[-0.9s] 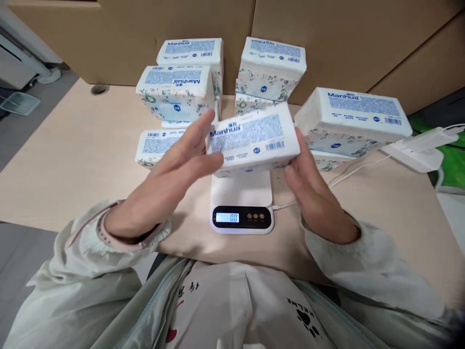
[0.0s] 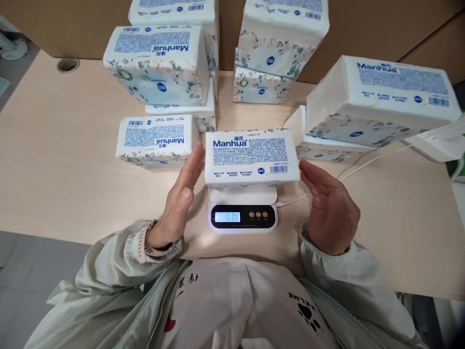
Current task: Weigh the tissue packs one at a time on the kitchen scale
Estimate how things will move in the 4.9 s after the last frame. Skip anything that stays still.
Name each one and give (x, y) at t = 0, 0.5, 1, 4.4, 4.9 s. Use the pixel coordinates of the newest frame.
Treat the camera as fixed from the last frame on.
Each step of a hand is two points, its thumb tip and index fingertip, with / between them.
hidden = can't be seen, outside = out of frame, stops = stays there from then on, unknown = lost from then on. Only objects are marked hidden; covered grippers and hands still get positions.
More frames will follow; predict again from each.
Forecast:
white Manhua tissue pack: (280, 34) (280, 34) (280, 34) (253, 167) (253, 162)
left hand: (187, 194)/(202, 147) (187, 195)/(205, 148) (186, 195)/(203, 148) (208, 209)/(206, 165) (180, 204)/(192, 166)
right hand: (334, 190)/(314, 169) (332, 192)/(312, 171) (323, 190)/(308, 171) (302, 200)/(297, 164) (379, 208)/(353, 161)

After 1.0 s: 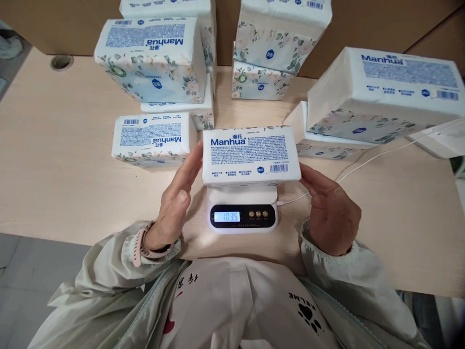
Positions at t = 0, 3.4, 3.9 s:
white Manhua tissue pack: (280, 31) (251, 166) (252, 161)
left hand: (182, 197)/(199, 147) (206, 210)/(204, 165) (176, 205)/(189, 166)
right hand: (324, 189)/(308, 170) (303, 199)/(297, 162) (383, 207)/(355, 159)

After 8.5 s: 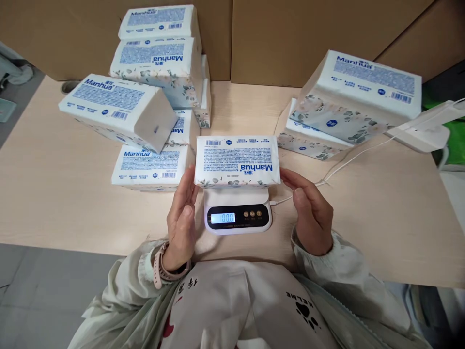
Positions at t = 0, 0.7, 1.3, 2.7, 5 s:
right hand: (293, 192)/(285, 170) (298, 189)/(288, 170) (302, 188)/(289, 170) (293, 192)/(291, 169) unknown

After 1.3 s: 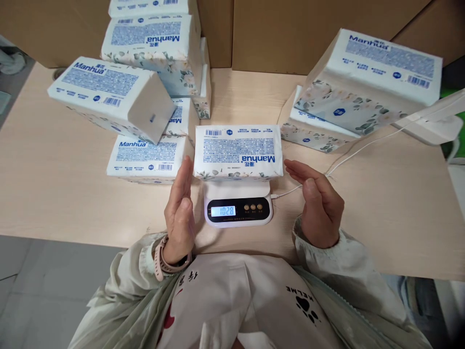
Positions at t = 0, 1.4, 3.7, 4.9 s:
white Manhua tissue pack: (369, 80) (369, 80) hidden (242, 160)
right hand: (305, 181)/(292, 162) (295, 184)/(294, 161) unknown

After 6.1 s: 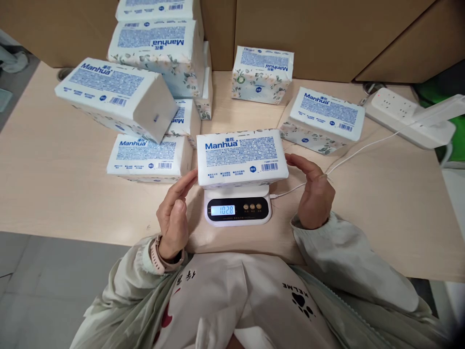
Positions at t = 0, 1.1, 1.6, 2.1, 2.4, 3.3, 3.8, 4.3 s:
white Manhua tissue pack: (242, 159) (286, 9) (275, 31) stops
white Manhua tissue pack: (322, 121) (322, 121) (322, 121) (305, 141) (241, 166) (239, 159) stops
left hand: (180, 196)/(190, 171) (234, 27)/outside (292, 70)/(300, 75) (249, 174)/(264, 158) (195, 202)/(206, 170) (172, 212)/(201, 170) (169, 207)/(197, 169) (163, 207)/(192, 174)

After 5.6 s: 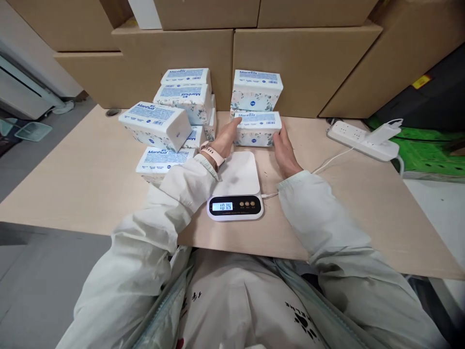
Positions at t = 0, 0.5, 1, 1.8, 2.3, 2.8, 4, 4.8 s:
white Manhua tissue pack: (155, 125) (155, 125) (216, 126) (232, 159) stops
right hand: (272, 130)/(270, 123) (215, 117)/(210, 124) (262, 133)/(244, 106) (299, 168)/(281, 158) (296, 169)/(280, 160) (293, 172)/(273, 163) (289, 174)/(268, 167) (287, 177)/(267, 166)

